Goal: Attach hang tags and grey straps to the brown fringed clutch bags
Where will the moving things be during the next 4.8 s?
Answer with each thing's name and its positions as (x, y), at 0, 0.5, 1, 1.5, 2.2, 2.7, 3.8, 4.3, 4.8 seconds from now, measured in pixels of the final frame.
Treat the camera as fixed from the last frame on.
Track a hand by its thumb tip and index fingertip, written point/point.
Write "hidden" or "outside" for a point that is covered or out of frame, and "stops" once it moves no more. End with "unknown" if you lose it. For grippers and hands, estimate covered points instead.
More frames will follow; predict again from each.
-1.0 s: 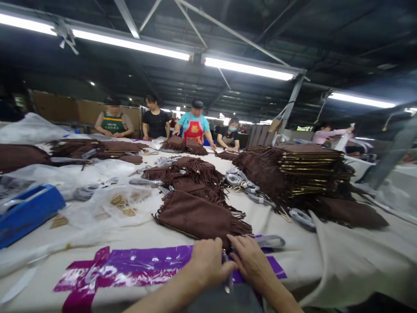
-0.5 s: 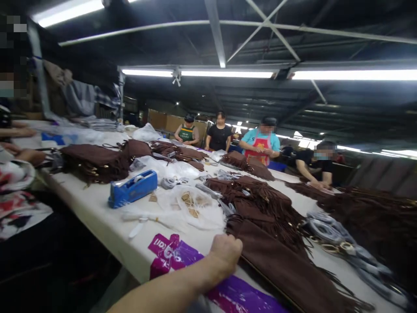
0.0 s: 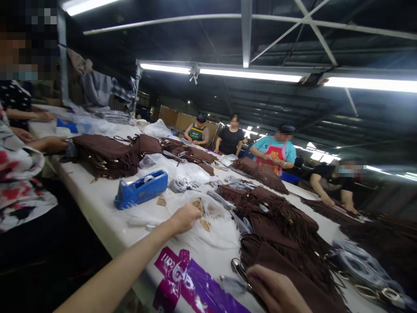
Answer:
brown fringed clutch bag: (287, 271) (287, 271) (287, 271) (287, 271) (287, 271) (287, 271) (287, 290) (290, 296) (291, 294)
kraft paper hang tag: (205, 225) (205, 224) (205, 223) (209, 221) outside outside outside outside outside
white tag string: hidden hidden (221, 200) (359, 308) outside outside outside outside outside
right hand: (241, 268)/(240, 279) (215, 222)/(217, 226) (221, 196)/(222, 201) (381, 305)/(365, 290) unknown

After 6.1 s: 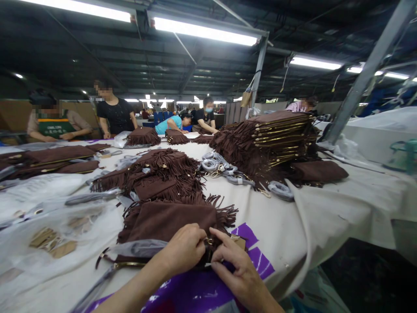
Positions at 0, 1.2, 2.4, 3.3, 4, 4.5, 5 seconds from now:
brown fringed clutch bag: (168, 228) (169, 233) (168, 240) (163, 233) stops
white tag string: (208, 264) (212, 253) (214, 267) (211, 253) (210, 240) (212, 242) (212, 243)
left hand: (201, 242)/(202, 253) (205, 251)/(199, 264) (199, 288)/(210, 256) (202, 234)/(202, 247) (216, 250)/(212, 261) (214, 250)/(215, 261) (216, 250)/(211, 262)
right hand: (216, 263)/(213, 269) (219, 251)/(221, 262) (219, 264)/(215, 273) (218, 247)/(213, 255) (215, 242)/(219, 256) (217, 242)/(222, 257) (218, 240)/(223, 256)

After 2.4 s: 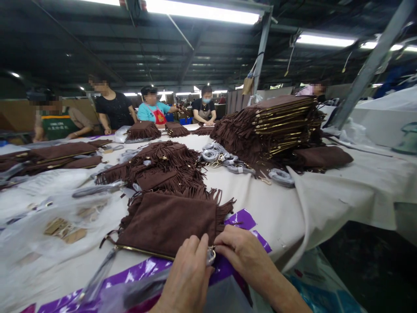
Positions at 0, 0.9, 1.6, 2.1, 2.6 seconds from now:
white tag string: (213, 248) (209, 235) (209, 224) (211, 226) (211, 227)
left hand: (200, 267)/(209, 239) (201, 219)/(201, 230) (215, 233)/(211, 242) (213, 233)/(214, 243) (215, 233)/(210, 243)
right hand: (218, 245)/(214, 253) (216, 230)/(211, 237) (214, 226)/(218, 238) (216, 225)/(220, 239) (216, 224)/(221, 238)

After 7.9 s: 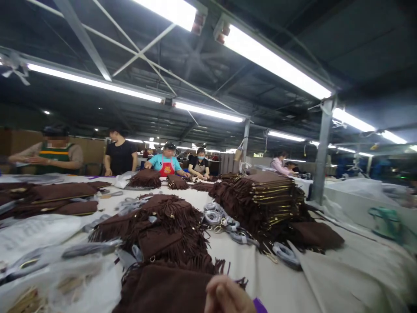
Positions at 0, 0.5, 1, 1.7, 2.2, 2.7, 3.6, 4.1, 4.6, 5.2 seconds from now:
brown fringed clutch bag: hidden hidden (127, 291) (132, 283) (140, 273) (162, 213) stops
coiled grey strap with gold clasps: hidden (210, 217) (207, 261) hidden hidden outside outside outside outside outside

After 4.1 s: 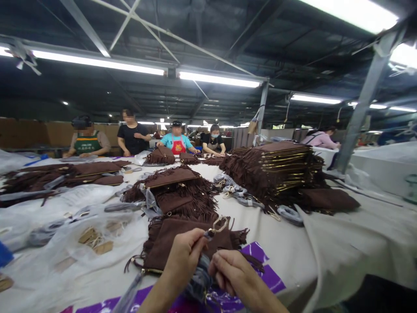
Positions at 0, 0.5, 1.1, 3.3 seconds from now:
brown fringed clutch bag: (186, 243) (186, 243) (186, 243) (198, 252)
coiled grey strap with gold clasps: (201, 274) (209, 282) (216, 286) hidden
left hand: (207, 238)/(207, 252) (209, 252)/(220, 250) (213, 255)/(223, 255) (175, 248)/(175, 255)
right hand: (211, 253)/(212, 278) (218, 257)/(216, 279) (229, 272)/(225, 294) unknown

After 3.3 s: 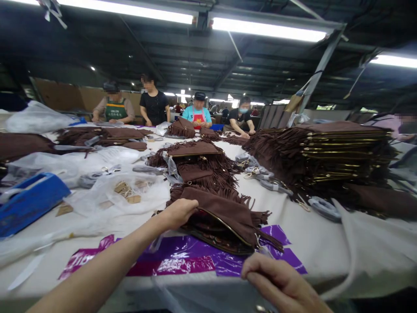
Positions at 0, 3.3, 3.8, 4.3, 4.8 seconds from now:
brown fringed clutch bag: (215, 219) (210, 213) (200, 205) (204, 203) (206, 206)
coiled grey strap with gold clasps: hidden (266, 289) (243, 265) (241, 260) (244, 264)
left hand: (195, 211)/(193, 217) (229, 226)/(243, 223) (229, 223)/(230, 224) (236, 225)/(237, 224) (243, 227)/(242, 229)

